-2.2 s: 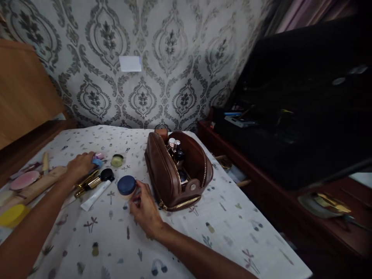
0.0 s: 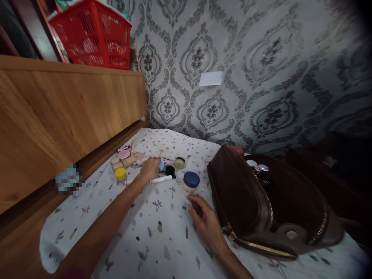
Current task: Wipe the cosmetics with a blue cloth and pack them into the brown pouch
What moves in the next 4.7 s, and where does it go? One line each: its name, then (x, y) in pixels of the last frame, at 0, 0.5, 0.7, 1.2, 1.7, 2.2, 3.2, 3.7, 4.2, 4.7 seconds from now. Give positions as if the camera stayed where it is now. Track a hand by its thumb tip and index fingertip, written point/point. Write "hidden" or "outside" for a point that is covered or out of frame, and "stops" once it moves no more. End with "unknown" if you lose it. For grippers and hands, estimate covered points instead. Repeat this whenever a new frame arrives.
blue cloth: (162, 166) (162, 170) (169, 181) (175, 202) (170, 202) (185, 220) (177, 213) (161, 197) (187, 209) (168, 191)
pink and white cosmetic tube: (167, 164) (167, 168) (180, 181) (185, 212) (183, 211) (185, 212) (188, 212) (179, 206) (194, 211) (184, 205)
left hand: (155, 167)/(160, 163) (154, 174)/(164, 169) (163, 180)/(173, 176) (170, 201)/(181, 196) (170, 195)/(173, 189) (180, 213)/(187, 210) (182, 211)/(185, 201) (164, 191)/(167, 186) (184, 215)/(190, 203) (170, 193)/(171, 190)
right hand: (189, 205)/(185, 198) (183, 208)/(179, 202) (185, 206)/(185, 197) (183, 217)/(189, 205) (184, 217)/(189, 207) (183, 222)/(186, 213) (186, 216)/(195, 203) (185, 218)/(187, 205) unknown

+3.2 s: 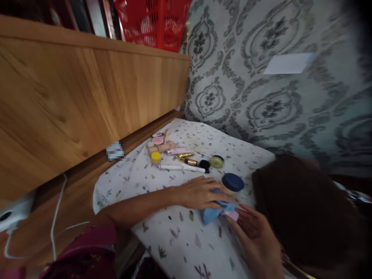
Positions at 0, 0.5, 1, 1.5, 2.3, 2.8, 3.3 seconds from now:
blue cloth: (214, 209) (194, 188) (225, 209) (204, 185) (223, 210) (214, 202) (225, 189)
pink and white cosmetic tube: (230, 212) (216, 203) (237, 214) (224, 204) (239, 216) (236, 210) (351, 239)
left hand: (221, 209)/(224, 201) (199, 184)/(202, 180) (221, 213)/(229, 204) (206, 187)/(207, 185) (222, 212)/(231, 201) (207, 198)/(224, 194) (232, 197)/(240, 188)
right hand: (225, 216)/(235, 206) (222, 217)/(223, 205) unknown

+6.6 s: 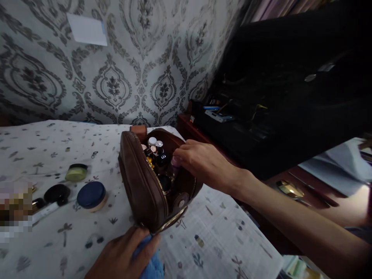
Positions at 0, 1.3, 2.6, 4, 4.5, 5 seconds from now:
blue cloth: (150, 262) (5, 225) (12, 219) hidden outside outside
left hand: (138, 252)/(158, 235) outside/(1, 205) outside/(10, 203) unknown
right hand: (179, 159)/(179, 165) outside outside outside outside outside

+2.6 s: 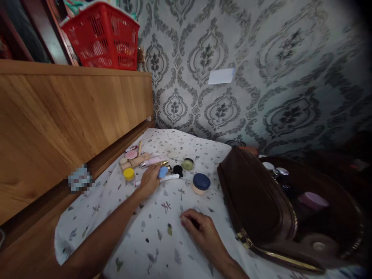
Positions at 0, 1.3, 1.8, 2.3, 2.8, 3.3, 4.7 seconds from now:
blue cloth: (163, 172) hidden (134, 153) (136, 152) (205, 184) (203, 188) (188, 197)
beige jar with navy lid: (201, 184) (201, 184) (201, 184) (201, 184) (203, 189) (203, 196) (195, 193)
right hand: (182, 216)/(181, 225) (184, 216)/(182, 226) (184, 217)/(182, 226) (184, 218)/(181, 226) (184, 224)/(179, 224) (200, 212)/(208, 193) (208, 202)/(210, 192)

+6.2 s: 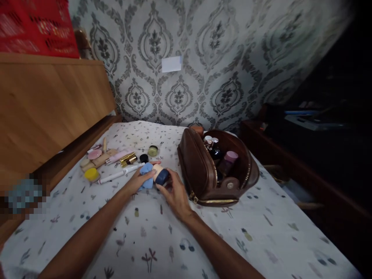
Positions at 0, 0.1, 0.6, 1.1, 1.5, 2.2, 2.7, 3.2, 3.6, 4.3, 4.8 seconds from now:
right hand: (158, 184)/(163, 169) (159, 185)/(161, 169) (157, 183)/(164, 170) (152, 185)/(166, 168) (152, 184)/(165, 171) (152, 187)/(164, 168) (158, 179)/(165, 176) (155, 181)/(165, 170) (157, 180)/(166, 169) stops

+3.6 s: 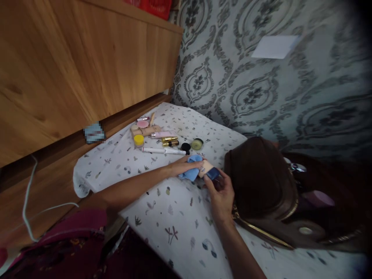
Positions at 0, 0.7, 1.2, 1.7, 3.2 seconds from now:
blue cloth: (191, 167) (190, 166) (191, 167) (192, 167) (203, 157)
beige jar with navy lid: (209, 170) (208, 170) (208, 171) (209, 170) (225, 162)
left hand: (205, 163)/(206, 161) (205, 164)/(205, 162) (204, 164)/(204, 162) (208, 165)/(206, 162) (224, 148)/(214, 147)
right hand: (204, 175)/(213, 169) (204, 174)/(214, 166) (205, 174)/(214, 167) (207, 175)/(215, 167) (217, 172)/(234, 151)

